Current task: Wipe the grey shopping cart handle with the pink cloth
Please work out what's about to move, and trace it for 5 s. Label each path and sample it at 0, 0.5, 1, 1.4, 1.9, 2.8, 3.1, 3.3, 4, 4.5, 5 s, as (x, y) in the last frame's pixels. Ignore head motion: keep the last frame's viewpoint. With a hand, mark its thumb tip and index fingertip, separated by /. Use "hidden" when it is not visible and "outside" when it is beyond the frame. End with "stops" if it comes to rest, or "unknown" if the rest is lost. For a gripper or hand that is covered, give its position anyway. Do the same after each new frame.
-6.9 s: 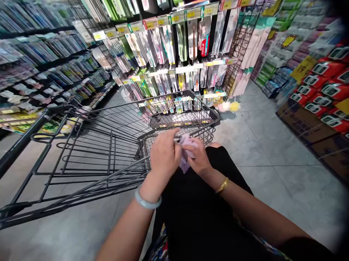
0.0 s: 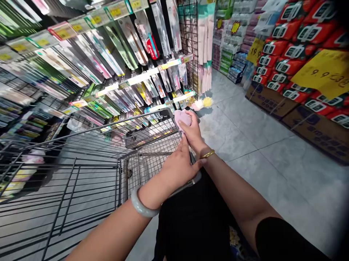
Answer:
grey shopping cart: (112, 167) (94, 181) (92, 188) (91, 190) (90, 191) (91, 192) (77, 194) (69, 204) (46, 233) (63, 223) (86, 199)
pink cloth: (183, 118) (178, 115) (168, 111) (163, 128) (172, 147) (169, 146) (171, 161) (181, 140) (170, 156) (199, 175) (186, 148)
left hand: (205, 159)/(184, 137) (198, 156)/(180, 141) (197, 159)/(178, 141) (199, 160)/(185, 144) (197, 160)/(186, 151) (206, 169)/(196, 162) (201, 211)/(189, 191) (177, 211)/(161, 210) (165, 211)/(153, 216) (163, 210)/(150, 219) (156, 215)/(144, 235)
right hand: (180, 124)/(184, 116) (175, 119)/(179, 114) (164, 110)/(166, 104) (170, 135)/(170, 137) (175, 147)/(172, 149) (174, 150)/(172, 151) (179, 167)/(173, 165) (182, 170)/(178, 169) (177, 158)/(171, 155) (193, 170)/(195, 164) (185, 152)/(186, 145)

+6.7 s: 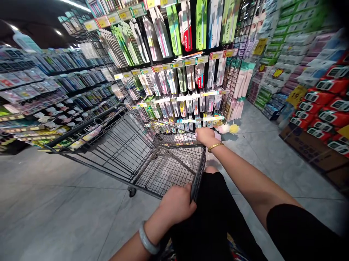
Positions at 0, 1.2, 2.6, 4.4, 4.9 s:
grey shopping cart: (147, 156) (146, 164) (144, 160) (160, 151) (149, 144)
pink cloth: (216, 136) (196, 156) (208, 159) hidden hidden
left hand: (192, 201)/(190, 192) (182, 204)/(181, 183) (183, 196)/(182, 188) (209, 157)/(209, 148) (208, 143)/(207, 135)
right hand: (199, 137)/(198, 135) (197, 157)/(195, 154) (210, 151)/(211, 148) unknown

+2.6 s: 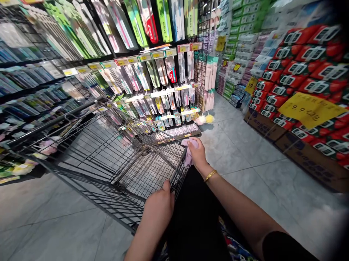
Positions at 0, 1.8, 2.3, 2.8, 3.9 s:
grey shopping cart: (120, 167) (138, 153) (125, 148) (132, 129) (129, 131)
pink cloth: (189, 150) hidden hidden (185, 114) (161, 105)
left hand: (170, 192)/(168, 185) (190, 149)/(188, 140) (187, 135)/(185, 128) (194, 119)/(186, 111) (134, 108)/(132, 113)

